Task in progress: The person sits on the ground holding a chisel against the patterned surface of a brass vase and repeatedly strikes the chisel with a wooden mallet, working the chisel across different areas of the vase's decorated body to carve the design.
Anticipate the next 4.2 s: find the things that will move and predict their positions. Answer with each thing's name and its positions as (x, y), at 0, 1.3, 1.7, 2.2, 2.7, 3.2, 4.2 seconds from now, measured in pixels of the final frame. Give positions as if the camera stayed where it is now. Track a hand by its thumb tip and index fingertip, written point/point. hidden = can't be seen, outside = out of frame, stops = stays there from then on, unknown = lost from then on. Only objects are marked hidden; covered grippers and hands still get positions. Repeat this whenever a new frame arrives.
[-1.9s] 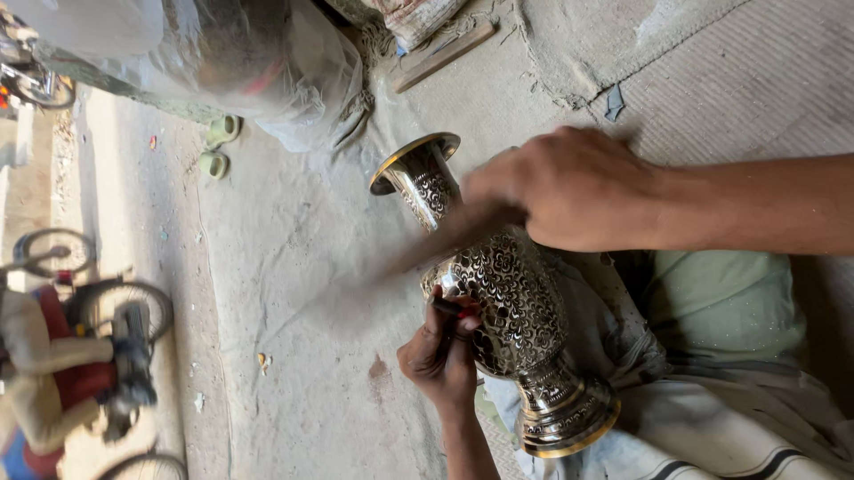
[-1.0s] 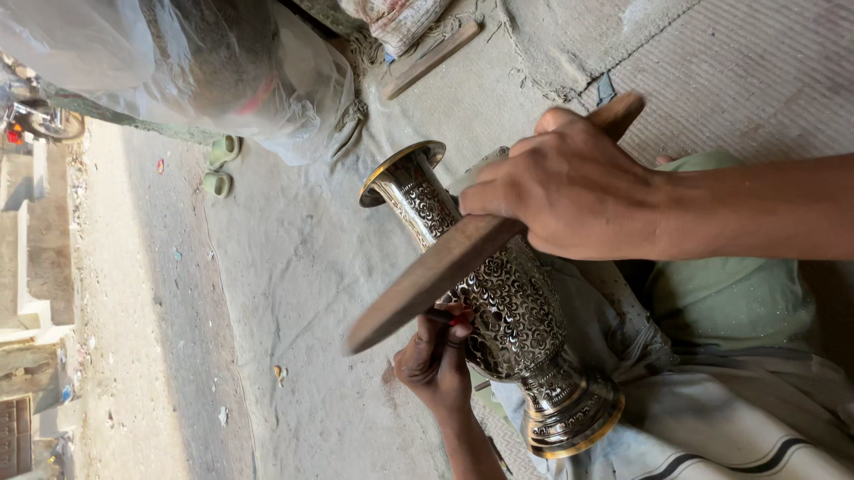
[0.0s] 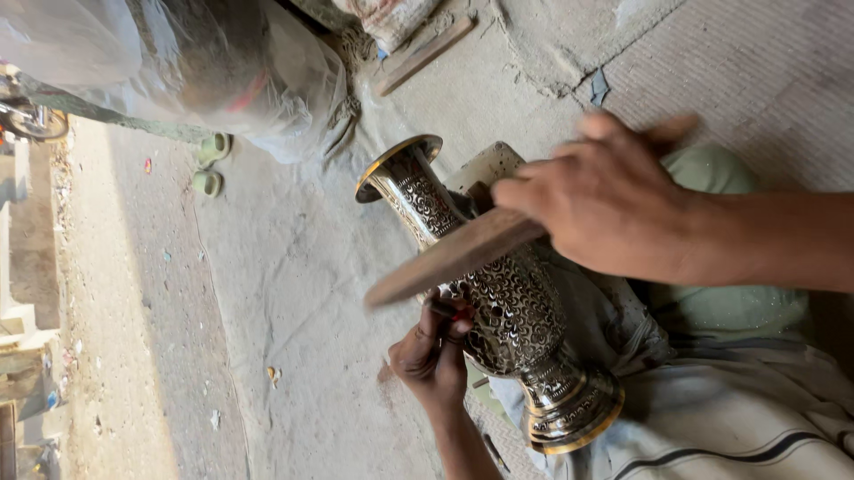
long flat wooden mallet: (527, 217) (548, 219) (552, 225) (549, 204) (566, 248) (589, 254) (640, 204)
small chisel with red band: (448, 311) (462, 293) (462, 296) (461, 295) (463, 300) (493, 285) (487, 281)
left hand: (467, 312)/(448, 296) (469, 301)/(464, 280) (471, 304)/(465, 283) (469, 306)/(462, 283) (470, 308)/(466, 287) (472, 303)/(498, 262) (478, 301)/(492, 263)
right hand: (543, 195)/(533, 207) (589, 213)/(558, 203) (580, 219)/(559, 212) (593, 233)/(582, 225) (604, 240)/(589, 237) (622, 293)/(613, 250) (619, 260)/(614, 238)

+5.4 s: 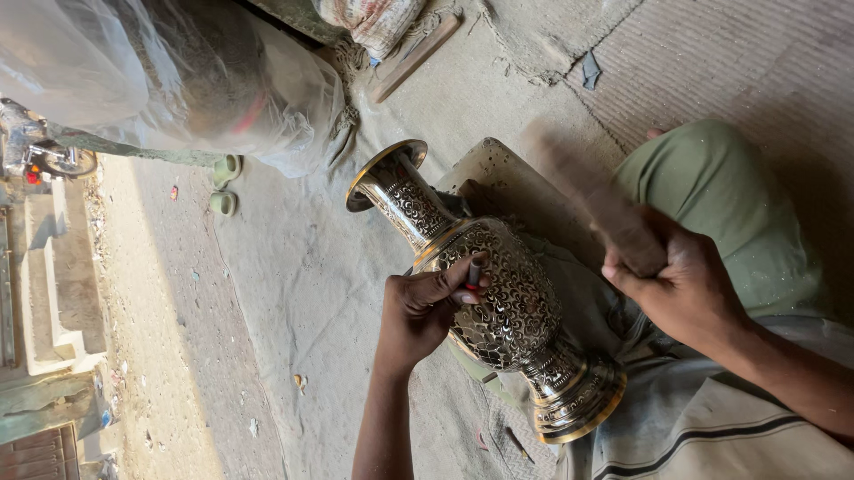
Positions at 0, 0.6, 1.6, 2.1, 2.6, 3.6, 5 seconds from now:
long flat wooden mallet: (617, 220) (587, 249) (573, 245) (584, 247) (586, 270) (591, 275) (580, 243)
small chisel with red band: (472, 277) (463, 277) (468, 294) (465, 299) (462, 302) (460, 304) (471, 296)
left hand: (473, 293)/(478, 254) (472, 297)/(468, 258) (473, 305)/(470, 277) (471, 312)/(467, 280) (465, 312)/(467, 291) (461, 310)/(470, 296) (472, 307)/(475, 276)
right hand: (615, 269)/(602, 233) (623, 284)/(616, 240) (611, 254)/(594, 233) (617, 274)/(616, 252) (628, 286)/(612, 254) (633, 288)/(625, 268) (612, 263)/(604, 245)

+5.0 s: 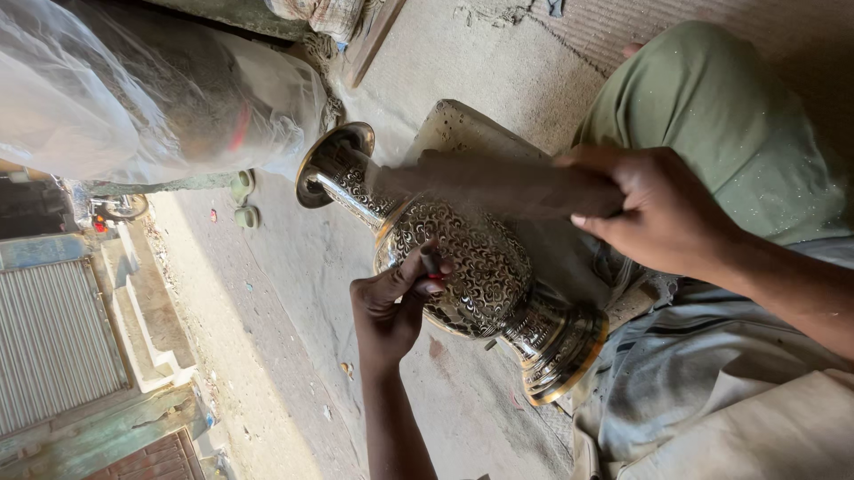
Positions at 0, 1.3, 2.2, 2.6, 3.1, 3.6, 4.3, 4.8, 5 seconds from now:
long flat wooden mallet: (534, 189) (539, 180) (541, 135) (555, 146) (534, 209) (544, 179) (554, 200) (552, 169) (516, 125)
small chisel with red band: (431, 265) (437, 253) (441, 256) (441, 258) (448, 266) (447, 257) (380, 312) (452, 284) (453, 284)
left hand: (437, 276)/(428, 245) (436, 263)/(436, 238) (438, 268)/(436, 245) (440, 268)/(438, 240) (439, 267)/(443, 241) (453, 271)/(451, 237) (394, 319)/(363, 294) (468, 300)/(429, 273) (466, 299)/(428, 272)
right hand: (573, 204)/(557, 187) (578, 192)/(562, 176) (571, 204)/(561, 184) (564, 197)/(561, 189) (563, 202)/(558, 191) (567, 203)/(561, 194) (591, 228)/(600, 181) (596, 211)/(573, 171) (559, 163)/(519, 141)

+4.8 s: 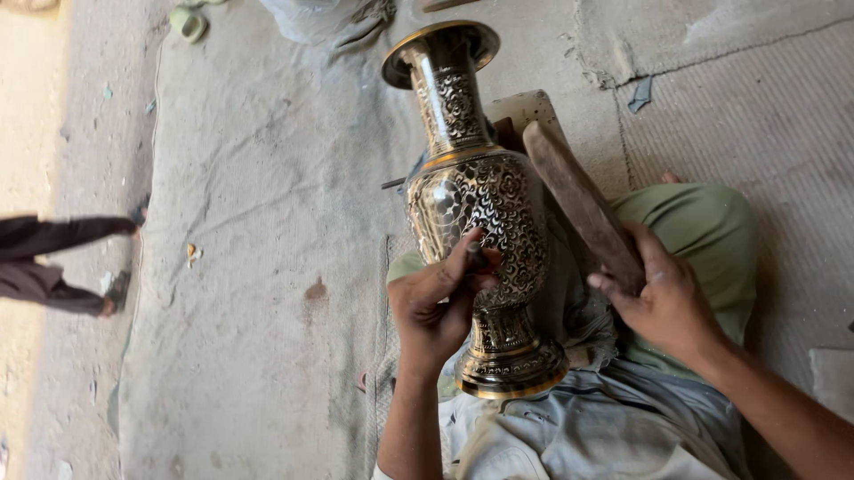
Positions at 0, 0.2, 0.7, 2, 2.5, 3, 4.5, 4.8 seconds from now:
long flat wooden mallet: (594, 223) (630, 169) (535, 175) (493, 183) (549, 191) (530, 201) (506, 181) (551, 130)
small chisel with red band: (478, 255) (479, 255) (465, 266) (427, 271) (433, 269) (425, 272) (444, 259) (445, 251)
left hand: (471, 277)/(476, 231) (470, 276)/(476, 230) (468, 277)/(465, 241) (432, 282)/(426, 247) (435, 275)/(437, 261) (433, 283)/(430, 254) (456, 270)/(442, 235) (453, 267)/(425, 227)
right hand: (600, 278)/(609, 236) (631, 224)/(624, 183) (594, 199)/(571, 162) (568, 162)/(541, 166) (547, 173)/(541, 168) (560, 189)/(533, 162) (565, 178)/(528, 169) (567, 123)/(523, 110)

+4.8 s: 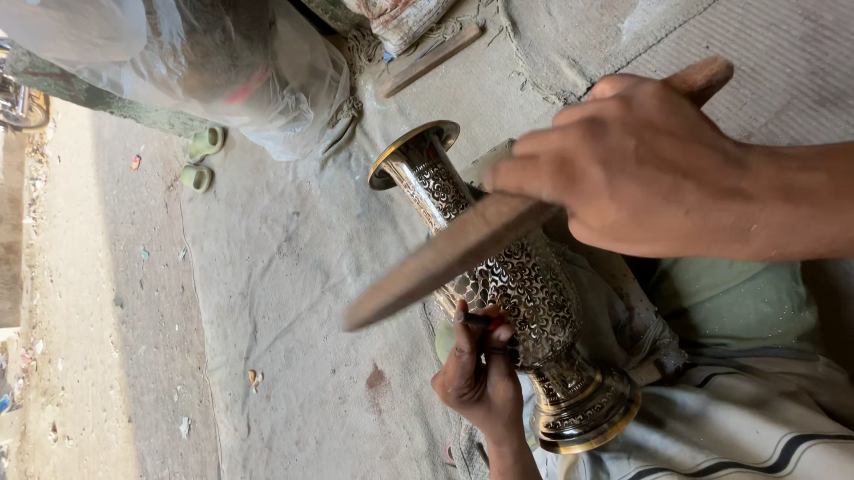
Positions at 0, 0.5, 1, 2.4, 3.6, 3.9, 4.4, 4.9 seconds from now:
long flat wooden mallet: (534, 200) (514, 223) (490, 239) (538, 238) (484, 233) (525, 185) (492, 221) (464, 221)
right hand: (544, 190)/(503, 192) (549, 206)/(511, 216) (547, 212)/(504, 223) (561, 231)/(509, 225) (550, 212)/(524, 215) (539, 178)/(472, 174) (532, 199)/(483, 213) (511, 217)/(472, 211)

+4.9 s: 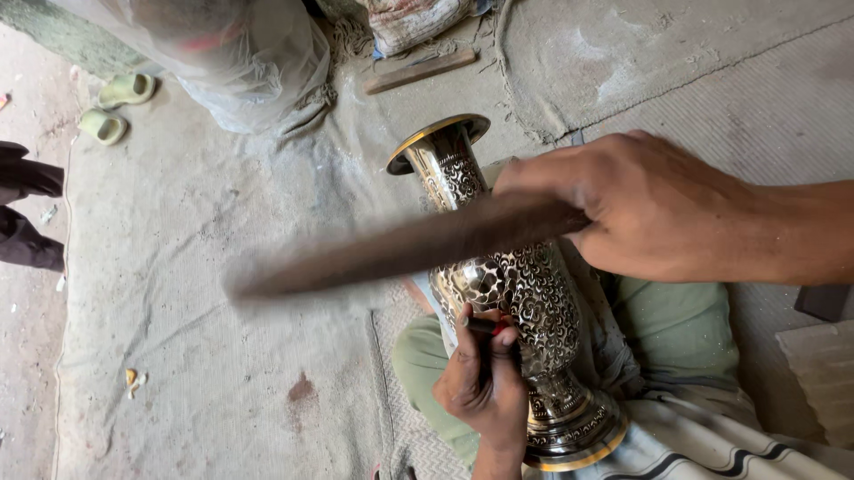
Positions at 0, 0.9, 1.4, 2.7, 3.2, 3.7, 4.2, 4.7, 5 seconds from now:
long flat wooden mallet: (514, 220) (503, 216) (564, 239) (510, 201) (523, 206) (535, 210) (529, 208) (506, 225) (560, 219)
small chisel with red band: (488, 327) (490, 326) (498, 328) (478, 320) (472, 314) (472, 318) (466, 326) (463, 328) (471, 330)
left hand: (500, 328)/(465, 304) (502, 327)/(474, 306) (504, 327)/(473, 304) (489, 323)/(455, 300) (483, 317)/(461, 295) (486, 318)/(477, 309) (483, 323)/(473, 310) stops
right hand: (565, 223)/(525, 211) (577, 231)/(507, 206) (598, 235)/(550, 223) (567, 210)/(492, 193) unknown

